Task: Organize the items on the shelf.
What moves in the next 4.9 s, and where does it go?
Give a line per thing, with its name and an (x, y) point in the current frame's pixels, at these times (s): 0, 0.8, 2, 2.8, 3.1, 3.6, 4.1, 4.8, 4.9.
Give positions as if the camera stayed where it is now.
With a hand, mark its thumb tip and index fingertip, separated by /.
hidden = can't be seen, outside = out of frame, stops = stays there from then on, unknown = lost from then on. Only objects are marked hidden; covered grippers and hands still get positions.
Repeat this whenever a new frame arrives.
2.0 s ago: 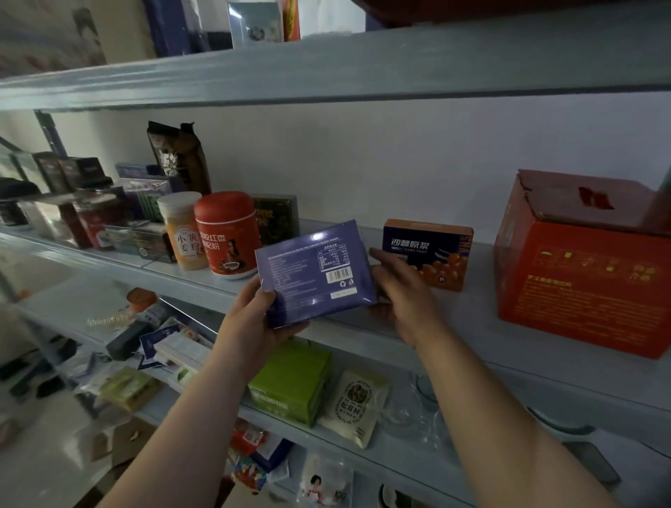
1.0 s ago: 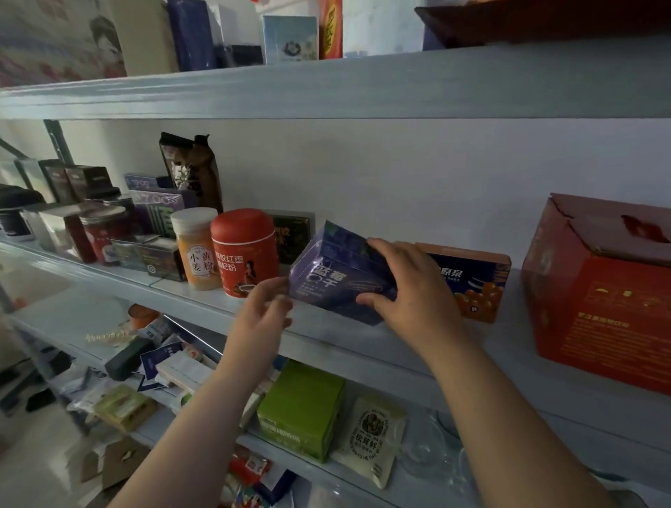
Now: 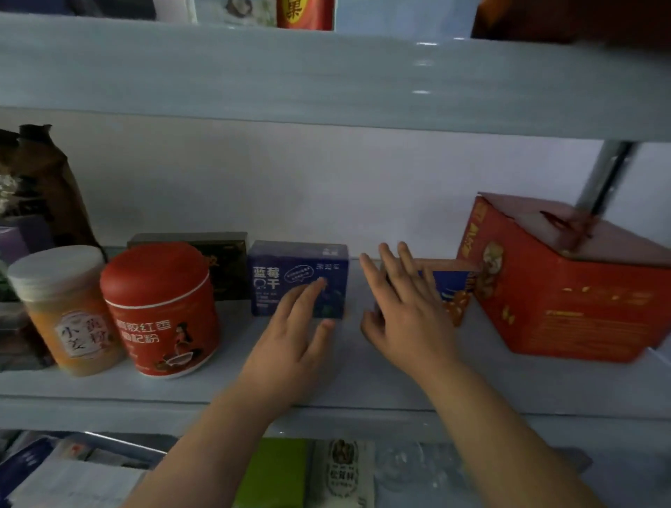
orange and blue juice box: (435, 291) (420, 319) (428, 316) (428, 298) (414, 302) (425, 308) (436, 317) (430, 314) (429, 311)
left hand: (333, 316)/(322, 277) (384, 306)/(386, 312) (382, 309)/(382, 309) (409, 313)/(424, 307) (349, 292)/(381, 302) (368, 303)/(384, 308) (385, 316)/(394, 319) (381, 313)/(377, 318) (377, 312)/(374, 320)
right hand: (367, 309)/(370, 252) (447, 323)/(462, 290) (481, 303)/(463, 307) (431, 340)/(453, 281) (451, 317)/(464, 288) (469, 307)/(474, 294) (465, 311)/(481, 288) (480, 298)/(469, 288) (493, 303)/(463, 295)

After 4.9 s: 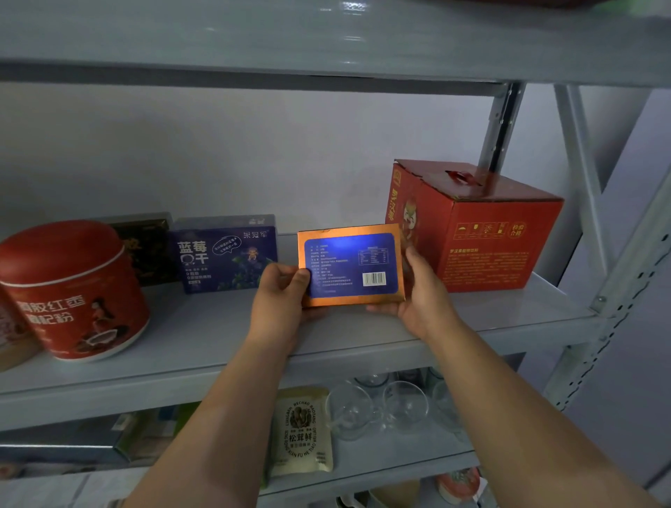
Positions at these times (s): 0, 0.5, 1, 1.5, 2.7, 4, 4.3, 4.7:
orange and blue juice box: (351, 265) (362, 267) (351, 246) (332, 253) (312, 253) (312, 253) (312, 253) hidden
large red drink carton: (472, 227) (472, 227) (472, 227) (472, 227) (472, 227) (506, 248) (483, 284) (418, 291)
left hand: (302, 270)/(300, 278) (309, 271)/(327, 285) (320, 329)/(310, 295) (316, 326)/(306, 289) (451, 303)/(409, 265) (453, 303)/(471, 296) (475, 334)/(471, 314) (379, 351)/(402, 334)
right hand: (403, 249)/(380, 247) (352, 294)/(358, 260) (367, 251)/(372, 217) (334, 260)/(340, 207) (526, 281)/(540, 258) (641, 263)/(611, 253) (614, 349)/(579, 284) (580, 279)/(569, 267)

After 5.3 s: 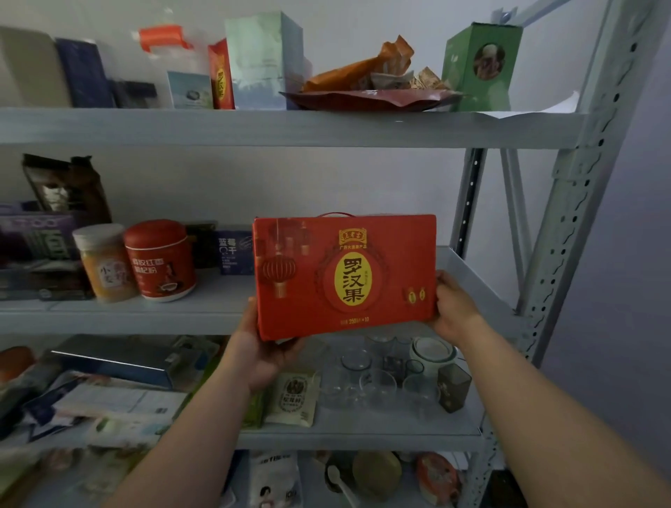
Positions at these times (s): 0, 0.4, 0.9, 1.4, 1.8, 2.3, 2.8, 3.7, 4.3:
large red drink carton: (345, 275) (332, 268) (315, 272) (327, 246) (303, 258) (329, 298) (381, 296) (461, 288) (441, 254)
left hand: (262, 292)/(292, 304) (246, 295)/(261, 296) (224, 288)/(231, 286) (238, 298)/(247, 312) (286, 338)/(296, 324) (223, 301)/(269, 285) (278, 286)/(277, 285) (383, 268)/(387, 259) (385, 294)/(371, 270)
right hand: (422, 281)/(419, 279) (418, 274)/(403, 272) (409, 282)/(401, 258) (417, 257)/(398, 237) (396, 268)/(406, 237) (441, 288)/(431, 264) (516, 268)/(494, 253) (533, 281)/(550, 223) (417, 266)/(430, 223)

